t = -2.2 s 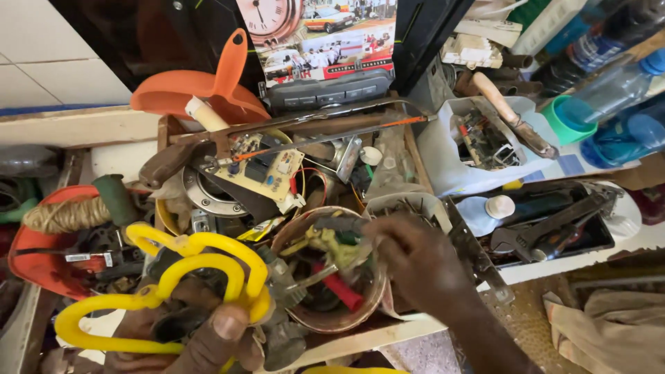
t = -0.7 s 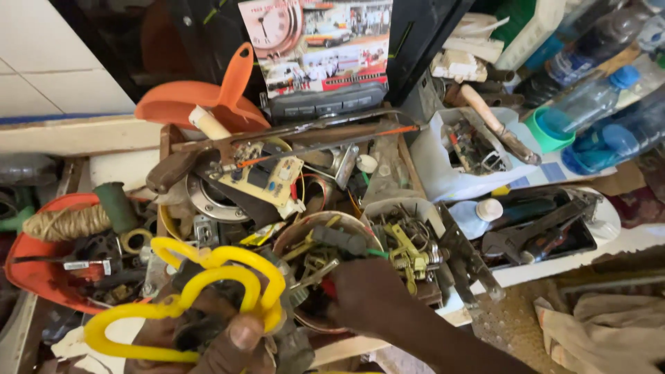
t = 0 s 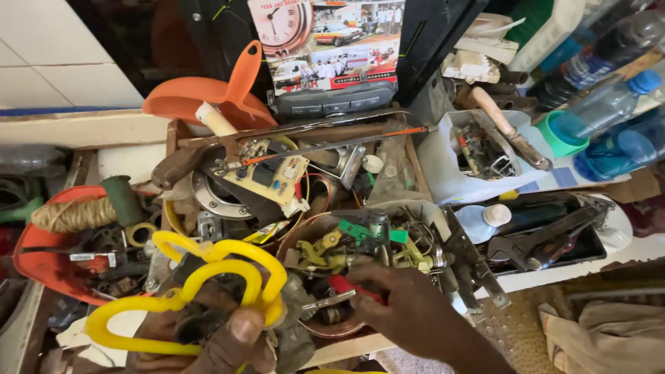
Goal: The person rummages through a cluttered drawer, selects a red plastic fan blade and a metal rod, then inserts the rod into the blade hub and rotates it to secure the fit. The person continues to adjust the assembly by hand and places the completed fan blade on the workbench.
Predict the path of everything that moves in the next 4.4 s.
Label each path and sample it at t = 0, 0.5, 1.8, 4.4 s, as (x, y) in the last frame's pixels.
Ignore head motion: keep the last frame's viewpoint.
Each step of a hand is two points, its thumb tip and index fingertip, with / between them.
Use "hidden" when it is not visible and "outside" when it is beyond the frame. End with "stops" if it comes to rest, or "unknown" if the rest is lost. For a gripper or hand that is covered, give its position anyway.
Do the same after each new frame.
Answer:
red plastic tube: (351, 288) (372, 260) (485, 263) hidden
metal sprinkler rotor arms: (327, 302) (334, 271) (432, 254) hidden
sprinkler with yellow loop: (171, 309) (183, 301) (271, 231) (266, 241)
sprinkler with yellow loop: (223, 258) (230, 252) (334, 313) (334, 313)
left hand: (253, 313)/(247, 294) (253, 308)/(251, 293) (296, 237)/(309, 227) unknown
right hand: (358, 306)/(354, 280) (403, 240)/(388, 251) (538, 249)/(505, 258) unknown

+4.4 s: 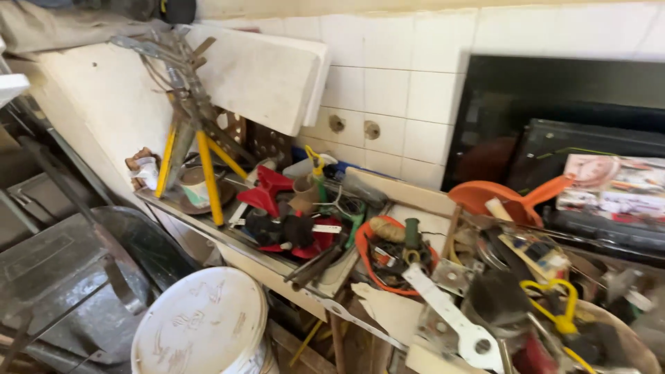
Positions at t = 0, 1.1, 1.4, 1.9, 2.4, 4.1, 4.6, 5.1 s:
red plastic tube: hidden (304, 324) (293, 301) (280, 276) (297, 263) (281, 240) stops
metal sprinkler rotor arms: hidden (344, 321) (339, 302) (332, 280) (318, 279) (292, 258) stops

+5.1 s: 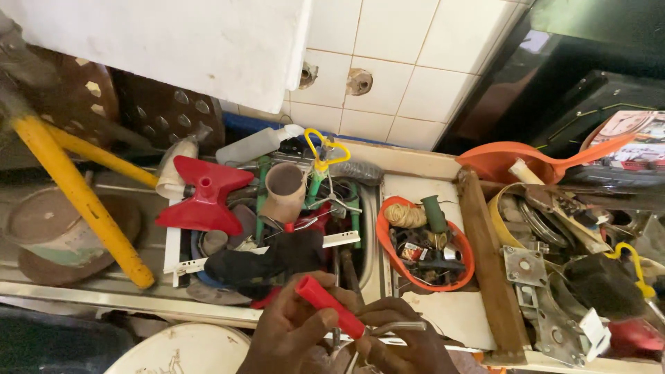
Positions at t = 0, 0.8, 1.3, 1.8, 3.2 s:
red plastic tube: (330, 306) (327, 308) (321, 312) (324, 313) (341, 296)
metal sprinkler rotor arms: (372, 333) (369, 334) (363, 338) (368, 341) (414, 340)
left hand: (333, 307)/(325, 278) (338, 317)/(329, 294) (332, 318)/(319, 287) (344, 322)/(326, 292) (331, 290)/(328, 265)
right hand: (363, 348)/(362, 330) (368, 342)/(364, 330) (363, 342)/(360, 334) (366, 350)/(362, 330) (423, 351)/(407, 331)

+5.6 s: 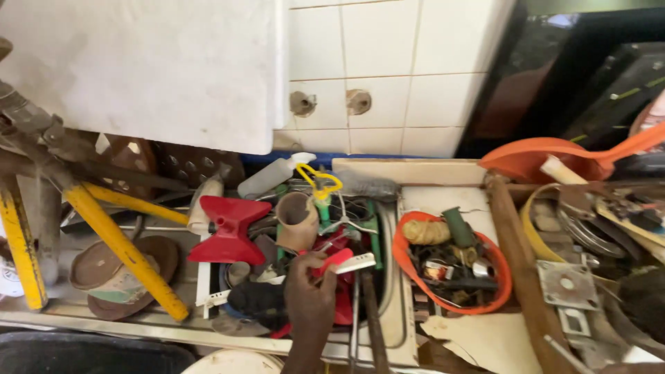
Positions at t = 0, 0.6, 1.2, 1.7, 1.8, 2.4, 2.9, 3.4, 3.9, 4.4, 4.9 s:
red plastic tube: (332, 262) (288, 249) (235, 234) (363, 341) (373, 348) (388, 366) (400, 371) hidden hidden hidden outside
metal sprinkler rotor arms: hidden hidden outside (389, 358) (394, 363) outside outside outside outside outside outside
red plastic blade-shaped base: (229, 230) (228, 224) (229, 263) (277, 306) (289, 302) (314, 308) (329, 307) (316, 320) (316, 322) (323, 324) (305, 345)
left hand: (333, 267)/(320, 263) (235, 236)/(206, 223) (240, 240)/(231, 219) (343, 348)/(360, 305) (348, 361)/(369, 312) (365, 369)/(385, 330) (379, 373)/(393, 337) outside/(384, 362) outside/(384, 371) outside outside/(373, 360)

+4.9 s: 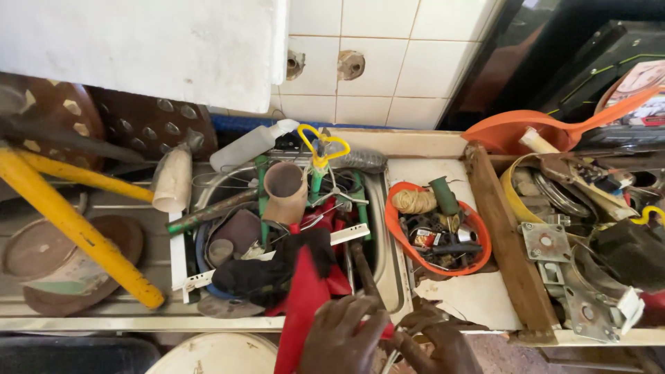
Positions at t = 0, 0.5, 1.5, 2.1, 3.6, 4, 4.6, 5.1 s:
red plastic tube: (386, 330) (366, 315) (359, 318) (376, 322) (380, 310) (381, 311) (386, 317) (382, 318)
metal sprinkler rotor arms: (397, 351) (384, 320) (403, 339) (419, 341) (432, 335) (434, 336) (439, 337) (434, 344)
red plastic blade-shaped base: (303, 306) (287, 304) (307, 292) (326, 296) (303, 282) (307, 283) (319, 291) (318, 288)
left hand: (377, 339)/(381, 311) (353, 341)/(362, 315) (361, 308)/(360, 309) (386, 317)/(379, 307) (378, 300)/(380, 294) (384, 303)/(384, 296) (392, 318)/(381, 298) (391, 321)/(383, 301)
right hand: (397, 338)/(405, 324) (381, 324)/(388, 307) (392, 348)/(398, 327) (419, 343)/(409, 334) (421, 352)/(434, 321) (424, 350)/(434, 319) (435, 348)/(427, 320) (439, 337)/(415, 335)

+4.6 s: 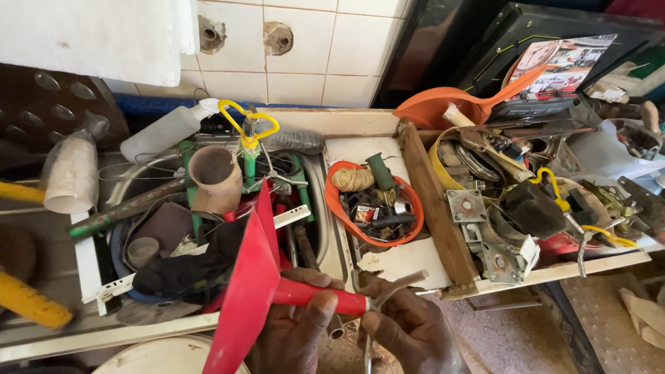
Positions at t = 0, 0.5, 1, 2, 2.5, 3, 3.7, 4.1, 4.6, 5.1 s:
red plastic tube: (321, 297) (318, 299) (311, 288) (313, 293) (306, 296) (306, 286) (327, 285) (307, 281) (316, 292) (318, 284)
metal sprinkler rotor arms: (375, 306) (370, 314) (364, 299) (361, 305) (355, 311) (356, 304) (372, 299) (358, 295) (367, 309) (366, 298)
red plastic blade-shaped base: (249, 283) (249, 279) (236, 271) (243, 273) (240, 274) (234, 270) (263, 273) (230, 265) (239, 270) (255, 270)
left hand: (326, 297)/(316, 279) (327, 300)/(319, 282) (313, 281)/(318, 275) (314, 294)/(309, 278) (311, 294)/(308, 280) (312, 287)/(312, 273) (328, 286)/(324, 272) (306, 274)/(314, 267) (316, 281)/(321, 273) (320, 277)/(320, 272)
right hand: (371, 318)/(364, 293) (374, 307)/(354, 309) (359, 318)/(380, 284) (361, 294)/(347, 304) (362, 307)/(346, 312) (377, 305)/(367, 297) (366, 297)/(359, 301) (368, 304)/(374, 277) (352, 310)/(368, 283) (360, 301)/(358, 287)

